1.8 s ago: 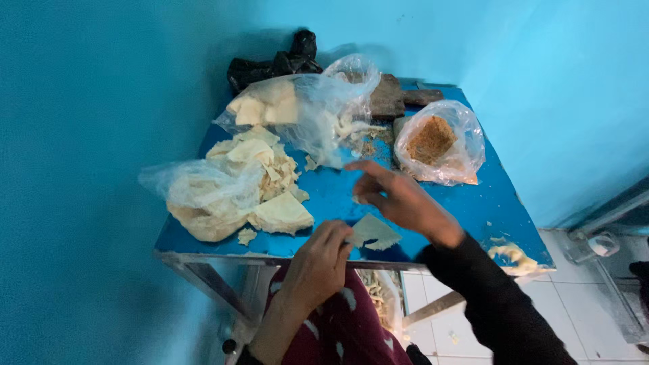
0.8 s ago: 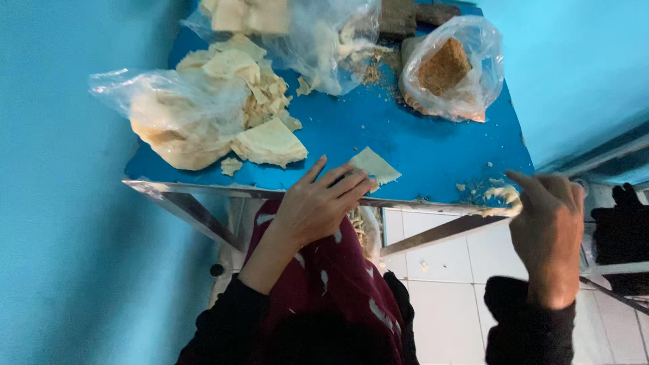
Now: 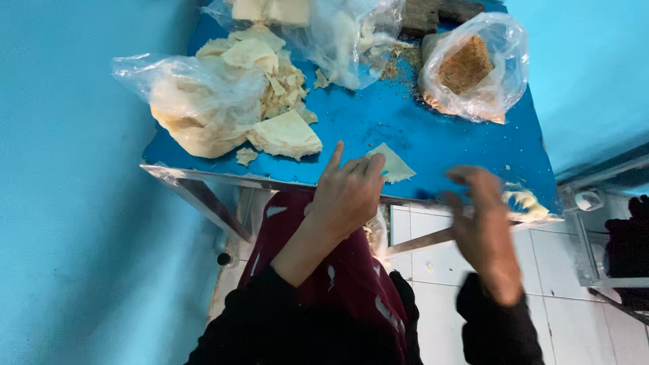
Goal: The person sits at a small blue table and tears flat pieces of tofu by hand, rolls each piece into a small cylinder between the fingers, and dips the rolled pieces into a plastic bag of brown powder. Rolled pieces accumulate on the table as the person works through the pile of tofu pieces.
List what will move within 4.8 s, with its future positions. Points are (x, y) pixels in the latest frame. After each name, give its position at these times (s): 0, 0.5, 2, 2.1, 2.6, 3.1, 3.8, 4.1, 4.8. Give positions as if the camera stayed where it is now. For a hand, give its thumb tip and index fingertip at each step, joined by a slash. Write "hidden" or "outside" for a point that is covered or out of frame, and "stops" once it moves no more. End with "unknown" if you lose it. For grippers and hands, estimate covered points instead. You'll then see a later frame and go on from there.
left hand: (383, 181)/(379, 160) (373, 173)/(375, 168) (382, 191)/(383, 170) (384, 191)/(384, 172) (378, 198)/(386, 178) (378, 206)/(387, 185) (382, 204)/(390, 181) (382, 205)/(390, 182) (381, 211)/(394, 187)
right hand: (448, 197)/(451, 177) (397, 183)/(400, 155) (405, 174)/(419, 148) (406, 172)/(417, 145) (523, 235)/(506, 196) (523, 219)/(494, 203) (424, 161)/(406, 147) (476, 142)/(448, 129) (468, 77)/(475, 39)

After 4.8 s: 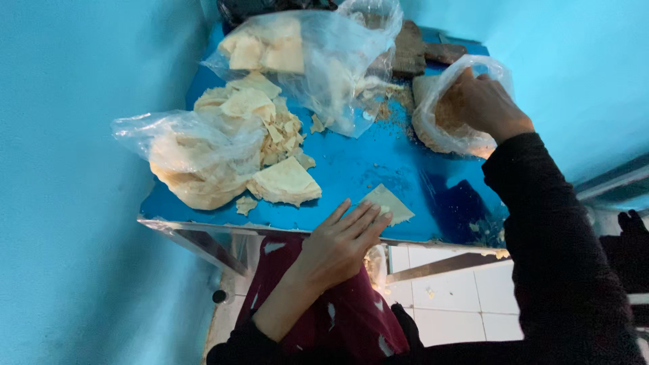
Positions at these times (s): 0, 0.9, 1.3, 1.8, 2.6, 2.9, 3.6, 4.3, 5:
left hand: (374, 239)/(387, 214) (367, 224)/(372, 182) (373, 204)/(375, 183) (364, 210)/(368, 179) (359, 207)/(356, 206) (363, 207)/(361, 196) (374, 222)/(382, 209) (366, 206)/(369, 203) (364, 212)/(368, 206)
right hand: (449, 101)/(452, 66) (454, 113)/(475, 86) (475, 138)/(490, 113) (394, 192)/(403, 166) (416, 209)/(409, 177) (413, 207)/(409, 181) (394, 209)/(389, 177) (382, 213)/(383, 179) (389, 211)/(387, 178)

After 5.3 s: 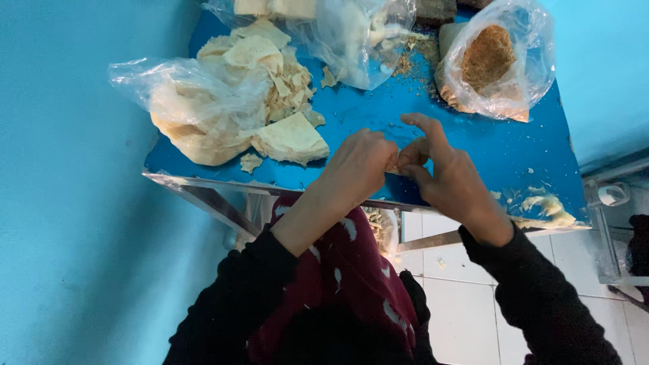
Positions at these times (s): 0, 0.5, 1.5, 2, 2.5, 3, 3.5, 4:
thin pale tofu sheet: (396, 162) (396, 160) (392, 173) (391, 182) (393, 184) (389, 169) (445, 136) (445, 136)
left hand: (384, 161)/(386, 164) (391, 183)/(388, 163) (376, 198)/(379, 191) (376, 195)/(381, 195) (378, 215)/(375, 208) (388, 182)/(365, 134) (311, 181)/(288, 141) (289, 171)/(266, 140)
right hand: (405, 170)/(407, 122) (404, 165)/(409, 126) (402, 186)/(408, 151) (403, 201)/(405, 160) (404, 206)/(407, 177) (435, 195)/(410, 144) (386, 180)/(388, 140) (313, 153)/(318, 107)

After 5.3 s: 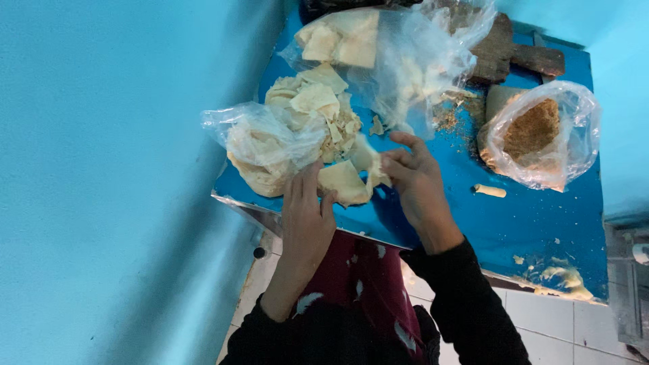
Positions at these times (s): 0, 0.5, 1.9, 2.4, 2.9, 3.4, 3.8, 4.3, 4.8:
thin pale tofu sheet: (371, 164) (406, 214) (406, 231) (419, 207) (419, 234) stops
triangular pale tofu sheet: (369, 164) (406, 214) (397, 232) (336, 186) (339, 200) stops
left hand: (334, 193)/(320, 161) (399, 228)/(407, 188) (400, 232)/(398, 218) (348, 194)/(343, 172) (400, 256)/(406, 239) (401, 267)/(406, 242) (403, 267)/(408, 244) stops
right hand: (384, 160)/(392, 135) (422, 215)/(440, 193) (410, 248)/(428, 214) (427, 222)/(427, 192) (566, 321)/(549, 280) (464, 259)/(433, 234) (453, 233)/(433, 206) (546, 160)/(538, 142) (506, 155)/(511, 156)

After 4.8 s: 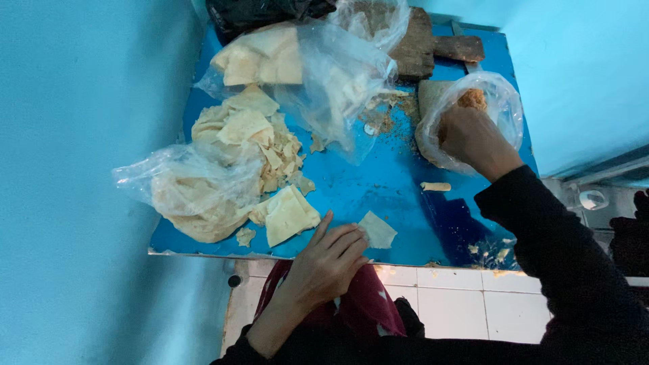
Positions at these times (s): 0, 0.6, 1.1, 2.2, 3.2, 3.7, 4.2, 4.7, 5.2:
thin pale tofu sheet: (376, 230) (376, 230) (370, 227) (372, 226) (369, 221) (366, 218) (366, 231) (367, 218) (443, 194)
triangular pale tofu sheet: (289, 215) (289, 215) (289, 215) (289, 215) (289, 215) (289, 215) (289, 215) (286, 203) (261, 207)
left hand: (366, 262)/(366, 243) (357, 240)/(345, 231) (352, 236)/(345, 236) (358, 249)/(363, 235) (359, 235)/(361, 227) (358, 238)/(359, 229) (359, 264)/(355, 238) (306, 234)/(292, 211) (273, 195)/(267, 196)
right hand: (445, 134)/(449, 134) (436, 169)/(444, 155) (406, 249)/(380, 225) (390, 247)/(388, 209) (381, 231)/(374, 200) (380, 230)/(373, 198) (389, 245)/(379, 223) (377, 225)/(376, 194) (402, 210)/(411, 180)

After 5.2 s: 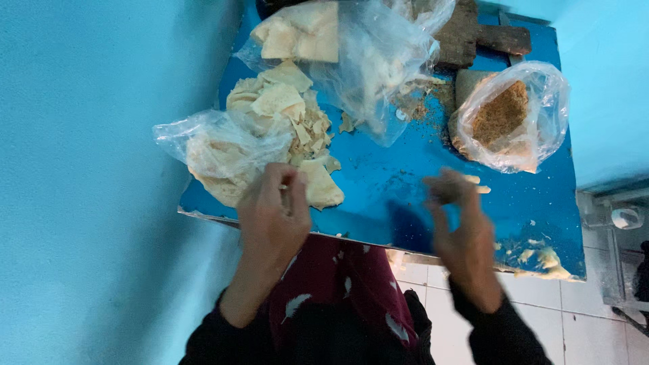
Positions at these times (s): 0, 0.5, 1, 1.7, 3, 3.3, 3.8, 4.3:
triangular pale tofu sheet: (291, 185) (400, 205) (395, 222) (403, 213) (402, 219) (408, 212) (401, 214) (411, 223)
loose pale tofu sheet: hidden (397, 206) (390, 222) (318, 184) stops
left hand: (302, 176)/(295, 176) (378, 208)/(373, 186) (389, 216)/(402, 205) (347, 205)/(342, 192) (394, 224)/(396, 216) (406, 230)/(402, 219) (398, 228)/(401, 214) (379, 214)/(382, 206)
right hand: (430, 205)/(444, 175) (409, 214)/(430, 179) (414, 219)/(439, 187) (434, 213)/(445, 184) (418, 230)/(439, 202) (409, 234)/(438, 204) (413, 229)/(443, 203) (419, 230)/(435, 201)

